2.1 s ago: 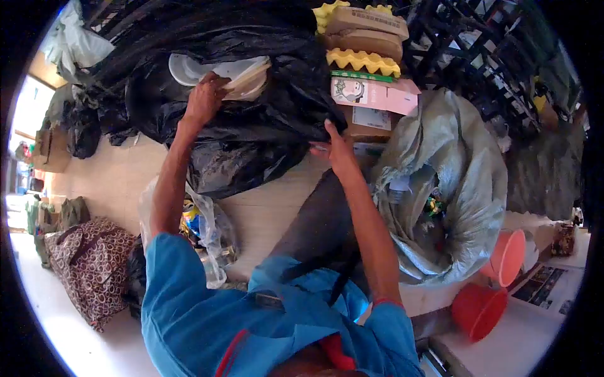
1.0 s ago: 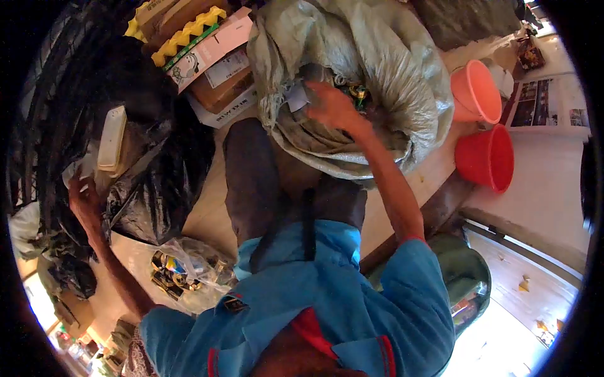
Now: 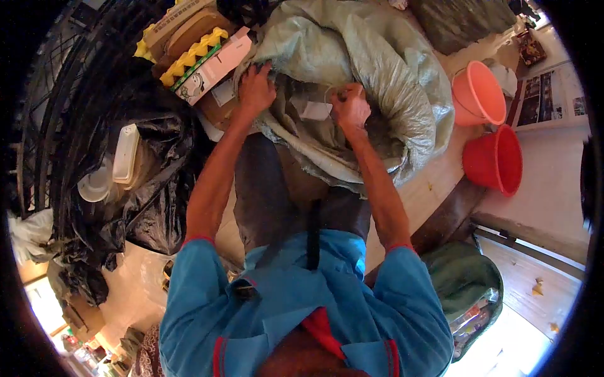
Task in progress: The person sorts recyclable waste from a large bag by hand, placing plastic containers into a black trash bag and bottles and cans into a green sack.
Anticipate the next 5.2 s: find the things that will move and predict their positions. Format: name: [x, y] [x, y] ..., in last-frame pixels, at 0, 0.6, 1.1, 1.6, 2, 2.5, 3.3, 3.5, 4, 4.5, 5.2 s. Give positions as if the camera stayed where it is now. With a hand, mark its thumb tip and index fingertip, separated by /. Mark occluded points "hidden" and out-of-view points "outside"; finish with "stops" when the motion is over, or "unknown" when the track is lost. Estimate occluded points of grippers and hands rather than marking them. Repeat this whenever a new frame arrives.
large grey-green woven sack: [349, 94] [347, 83] [347, 83] [347, 83] [347, 83] [347, 83] [343, 95] [355, 97] [372, 91] [368, 88] [394, 120]
clear plastic cup with white label: [316, 106] [321, 105] [336, 147] [250, 139] [115, 187] [112, 133] [107, 134] stops
left hand: [269, 85]/[268, 63] [297, 102]/[288, 96] [312, 137]/[315, 133] [221, 162]/[209, 138] [104, 187]/[105, 182] [108, 154]/[104, 152] [104, 155]/[98, 151] [100, 165]/[102, 161] [312, 97]/[293, 62] [313, 54]/[314, 15] [407, 35]/[421, 45]
right hand: [333, 95]/[349, 87] [343, 107]/[346, 103] [362, 142]/[363, 129] [282, 129]/[276, 113] [129, 163]/[136, 161] [134, 154]/[143, 145] [346, 104]/[349, 100] [374, 134]/[378, 121] [436, 72]/[454, 67] [435, 106]/[450, 104] [485, 108]/[479, 101]

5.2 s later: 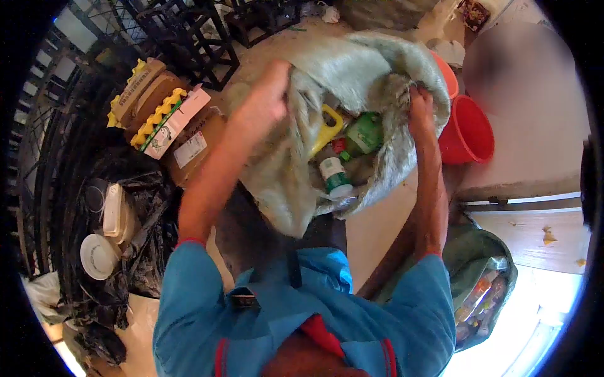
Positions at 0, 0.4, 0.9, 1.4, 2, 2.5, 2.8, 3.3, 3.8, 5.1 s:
large grey-green woven sack: [335, 132] [311, 113] [306, 126] [308, 138] stops
water bottle with green and white label: [334, 176] [334, 176] [329, 160] [300, 148] [398, 191] [489, 301] [475, 296] hidden hidden hidden
clear plastic food container: hidden [298, 133] [298, 133] [298, 133] [259, 162] [259, 168] [282, 173] [273, 181] [312, 205] [178, 342]
left hand: [296, 56]/[314, 58] [227, 16]/[237, 16] [248, 60]/[240, 47] [274, 159]/[278, 127] [274, 181]/[266, 148] [259, 185]/[260, 155] [280, 191]/[286, 159] [271, 204]/[276, 170] [309, 232]/[326, 207] [179, 355]/[179, 346]
right hand: [413, 87]/[408, 84] [374, 94]/[384, 82] [324, 188]/[345, 156] [294, 172]/[316, 147] [403, 210]/[408, 190] [476, 311]/[477, 307] [459, 304]/[465, 305] [465, 284]/[483, 286] [336, 234]/[349, 210] [201, 272]/[198, 260]

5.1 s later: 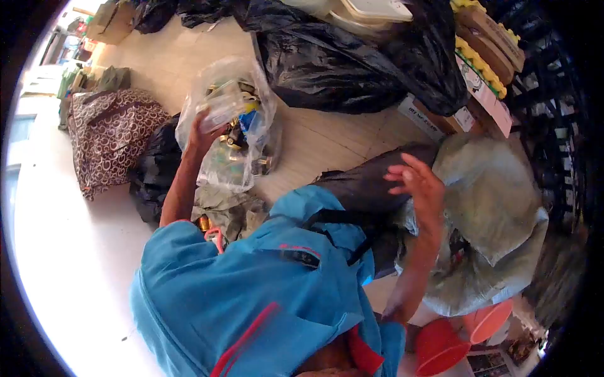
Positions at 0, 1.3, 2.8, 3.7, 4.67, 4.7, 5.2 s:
large grey-green woven sack: [477, 226] [477, 226] [484, 226] [478, 240] [482, 225] [471, 218] [489, 225]
clear plastic food container: [223, 106] outside outside stops
drink cup with white sealed lid: hidden hidden hidden [514, 256] [514, 256] [514, 256] [502, 252]
left hand: [205, 112]/[216, 107] outside [525, 191]/[551, 196] [536, 221]/[530, 215] [551, 217]/[560, 219] [550, 229]/[557, 233] [502, 183]/[516, 174]
right hand: [406, 172]/[404, 154] [470, 284]/[469, 276] [509, 275]/[521, 286] [498, 290]/[492, 289] [528, 259]/[529, 262] [528, 260]/[531, 261] [500, 256]/[517, 252]

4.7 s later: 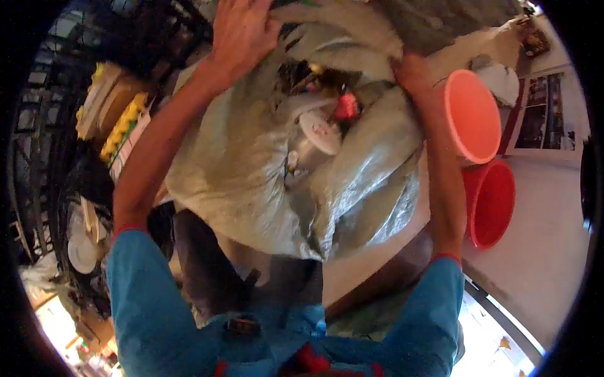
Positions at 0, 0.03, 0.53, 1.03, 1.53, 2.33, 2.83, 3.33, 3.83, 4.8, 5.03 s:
black trash bag: [99, 207] [99, 207] [99, 207] [99, 207] [99, 207] [99, 207] [99, 207] [99, 207] [99, 207] [89, 298] [109, 266]
large grey-green woven sack: [302, 141] [300, 146] [288, 147] [273, 160] stops
drink cup with white sealed lid: [313, 143] [313, 143] [289, 179] [271, 207] [227, 207] [198, 223] [184, 233] [78, 254] [81, 235] [92, 241] [92, 241]
translucent rectangular plastic tray: [311, 102] [311, 102] [311, 102] [311, 102] [300, 103] [298, 60] [246, 155] [90, 208] [92, 211] [97, 219] [97, 219]
left hand: [272, 26]/outside [279, 38]/[287, 14] [175, 189]/[173, 150] [229, 208]/[222, 172] [239, 237]/[221, 197] [211, 256]/[199, 206] [183, 243]/[182, 212] [73, 261]/[72, 247] [77, 238]/[83, 234] [94, 264]/[95, 257] [99, 257]/[99, 249]
right hand: [389, 57]/[399, 51] [385, 60]/[395, 51] [288, 190]/[315, 127] [271, 216]/[286, 165] [310, 126]/[308, 91] [346, 114]/[363, 113] [246, 247]/[250, 244] [208, 251]/[211, 237] [209, 244]/[217, 235] [44, 266]/[46, 257] [53, 239]/[62, 234]

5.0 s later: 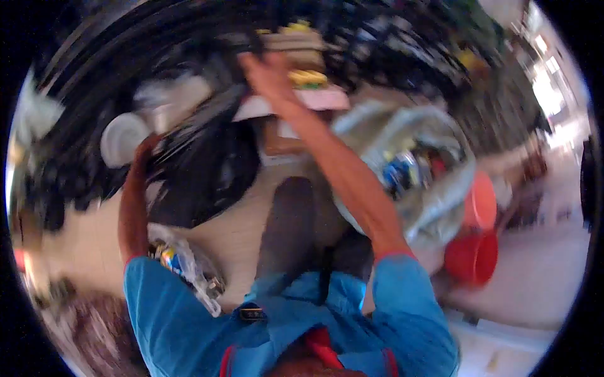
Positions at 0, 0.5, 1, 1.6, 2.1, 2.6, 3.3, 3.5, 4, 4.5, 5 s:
black trash bag: [203, 160] [339, 181] stops
dented blue drink can: [415, 172] [417, 167] [414, 171] [383, 185] [380, 185] [378, 193] [253, 208] [272, 226] [170, 281] [157, 260] [157, 258]
blue drink can: [398, 173] [398, 173] [398, 173] [398, 173] [406, 172] [390, 186] [267, 201] [268, 212] [184, 288] hidden hidden
clear bottle with red label: [427, 167] [427, 167] hidden hidden hidden hidden hidden hidden hidden [420, 197] [446, 197]
left hand: [167, 148]/[169, 143] [165, 147]/[163, 141] [178, 112]/[174, 102] [398, 188]/[394, 184] [394, 187]/[390, 181] [387, 200]/[385, 189] [260, 218]/[253, 204] [279, 235]/[270, 226] [170, 280]/[172, 275] [168, 258]/[169, 257] [159, 267]/[156, 268]
right hand: [243, 58]/[247, 70] [410, 168]/[420, 162] [407, 182]/[420, 181] [415, 182]/[408, 182] [406, 174]/[409, 174] [400, 197]/[387, 203] [383, 190]/[393, 182] [393, 194]/[397, 182] [412, 206]/[417, 198] [418, 202]/[420, 197] [442, 201]/[448, 198]

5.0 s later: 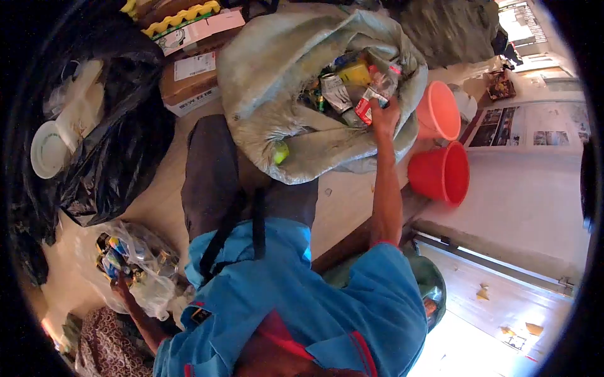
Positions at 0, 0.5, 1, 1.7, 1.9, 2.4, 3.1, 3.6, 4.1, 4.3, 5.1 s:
large grey-green woven sack: [321, 92] [321, 92] [321, 92] [344, 97] [342, 97] [340, 90] [330, 91] [328, 86] stops
clear bottle with red label: [377, 94] [400, 96] [445, 285] hidden hidden hidden hidden hidden hidden hidden hidden
crushed silver can: [336, 93] [336, 93] [336, 93] [336, 93] [336, 93] [336, 80] [327, 99] [318, 71] [308, 88] [316, 83] [354, 90]
small gold can: hidden hidden hidden hidden hidden hidden [350, 69] [350, 69] [322, 62] [338, 66] [371, 57]
left hand: [115, 271]/[115, 274] [217, 144]/[217, 129] [316, 119]/[315, 115] [343, 148]/[341, 143] [335, 138]/[340, 125] [293, 93]/[299, 62] [315, 112]/[320, 98] [283, 101]/[285, 82] [280, 79]/[278, 61] [280, 87]/[280, 73] [324, 78]/[319, 71]
right hand: [372, 99]/[380, 95] [403, 103]/[407, 96] [451, 285]/[456, 288] [396, 300]/[396, 303] [410, 306]/[412, 310] [337, 82]/[348, 77] [333, 94]/[335, 94] [321, 63]/[324, 69] [307, 86]/[311, 87] [314, 77]/[317, 77] [366, 83]/[358, 80]

